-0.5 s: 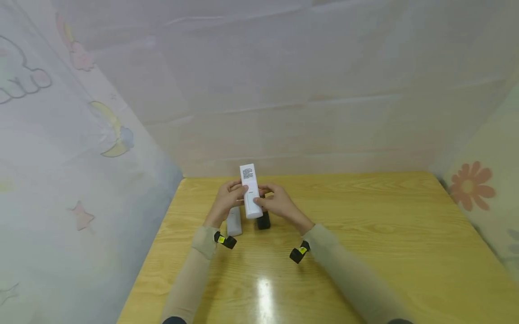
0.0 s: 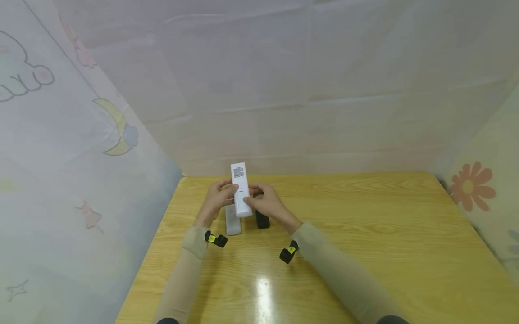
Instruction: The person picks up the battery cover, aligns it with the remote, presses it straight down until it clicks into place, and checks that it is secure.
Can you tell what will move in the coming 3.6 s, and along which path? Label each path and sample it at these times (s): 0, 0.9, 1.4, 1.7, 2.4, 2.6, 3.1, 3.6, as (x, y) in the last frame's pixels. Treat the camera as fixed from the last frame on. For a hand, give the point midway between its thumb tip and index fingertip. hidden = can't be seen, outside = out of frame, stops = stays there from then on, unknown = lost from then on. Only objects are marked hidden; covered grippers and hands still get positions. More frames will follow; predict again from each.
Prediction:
white remote control: (241, 190) (224, 192) (218, 193) (217, 197) (211, 206) (210, 209) (208, 214) (208, 215)
left hand: (240, 183) (222, 186) (218, 187) (217, 191) (210, 201) (209, 204) (208, 209) (207, 211)
right hand: (251, 193) (234, 198) (227, 200) (225, 205) (220, 215) (219, 218) (218, 225) (217, 225)

